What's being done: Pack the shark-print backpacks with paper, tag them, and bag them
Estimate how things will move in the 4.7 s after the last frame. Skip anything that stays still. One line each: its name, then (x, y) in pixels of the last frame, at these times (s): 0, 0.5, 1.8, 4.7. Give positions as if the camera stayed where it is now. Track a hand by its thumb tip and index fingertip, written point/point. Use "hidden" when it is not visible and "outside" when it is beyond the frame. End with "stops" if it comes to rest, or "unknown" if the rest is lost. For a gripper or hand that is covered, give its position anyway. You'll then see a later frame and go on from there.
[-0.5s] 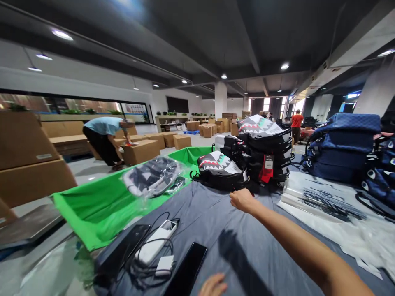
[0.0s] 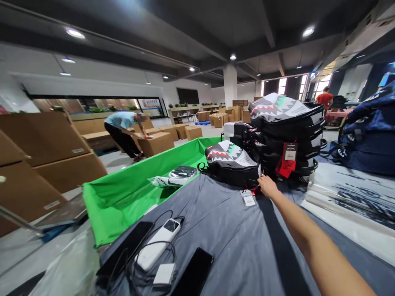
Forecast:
backpack in clear plastic bag: (151, 193) (155, 216) (155, 216) hidden
black and white shark-print backpack: (232, 164) (293, 285) outside hidden
right hand: (261, 185)/(256, 182) outside outside unknown

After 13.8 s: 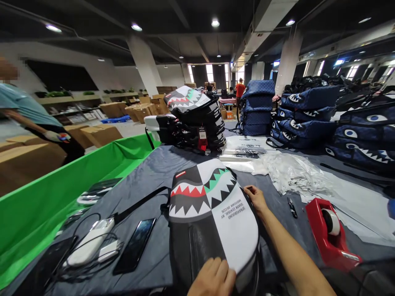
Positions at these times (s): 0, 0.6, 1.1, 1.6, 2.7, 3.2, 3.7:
black and white shark-print backpack: (212, 220) (209, 212) (210, 209) (204, 208) (205, 207) (207, 207) (209, 208)
left hand: (230, 268)/(228, 282) (188, 254)/(191, 241) (190, 237)/(190, 240) (186, 262)/(183, 273) (254, 230)/(256, 236) unknown
right hand: (245, 187)/(246, 191) (223, 264)/(220, 262) (218, 275)/(218, 264) (221, 247)/(221, 241) unknown

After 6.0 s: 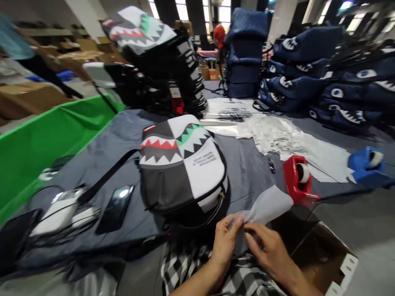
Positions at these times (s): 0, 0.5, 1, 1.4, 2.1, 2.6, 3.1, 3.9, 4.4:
black and white shark-print backpack: (182, 169) (182, 169) (182, 169) (182, 169) (182, 169) (182, 169) (180, 169) (173, 162) (170, 165)
white tissue paper sheet: (262, 212) (202, 238) (186, 230) (203, 234) (217, 210) (204, 222) (207, 224) (185, 202) (184, 210)
left hand: (246, 217)/(249, 221) (186, 235)/(193, 229) (177, 231)/(179, 229) (192, 229)/(194, 223) (196, 227)/(201, 225) (191, 231)/(194, 225) (195, 231)/(192, 230) (157, 205)/(162, 211) (158, 221)/(171, 205)
right hand: (250, 235)/(244, 232) (208, 225)/(213, 226) (197, 220)/(204, 222) (216, 219)/(219, 210) (226, 191)/(231, 192) (221, 206)/(219, 207) (224, 208)/(224, 213) (194, 199)/(207, 192) (197, 212)/(206, 207)

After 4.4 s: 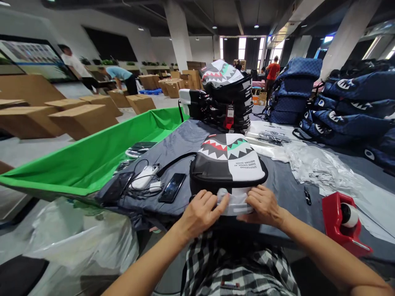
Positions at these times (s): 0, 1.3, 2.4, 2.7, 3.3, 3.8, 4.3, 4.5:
white tissue paper sheet: (235, 202) (232, 213) (238, 215) (234, 220) (247, 216) (247, 216) (240, 220) (231, 222)
left hand: (217, 203)/(230, 194) (223, 210)/(220, 211) (224, 217)/(226, 220) (221, 227)/(221, 228) (247, 215)/(239, 225) (248, 225)/(240, 233) (241, 228)/(234, 227) (220, 220)/(224, 219)
right hand: (243, 208)/(248, 208) (245, 207)/(244, 208) (250, 204)/(248, 208) (252, 207)/(251, 211) (261, 218)/(259, 218) (257, 202)/(256, 210) (238, 225)/(239, 214) (240, 224)/(244, 217)

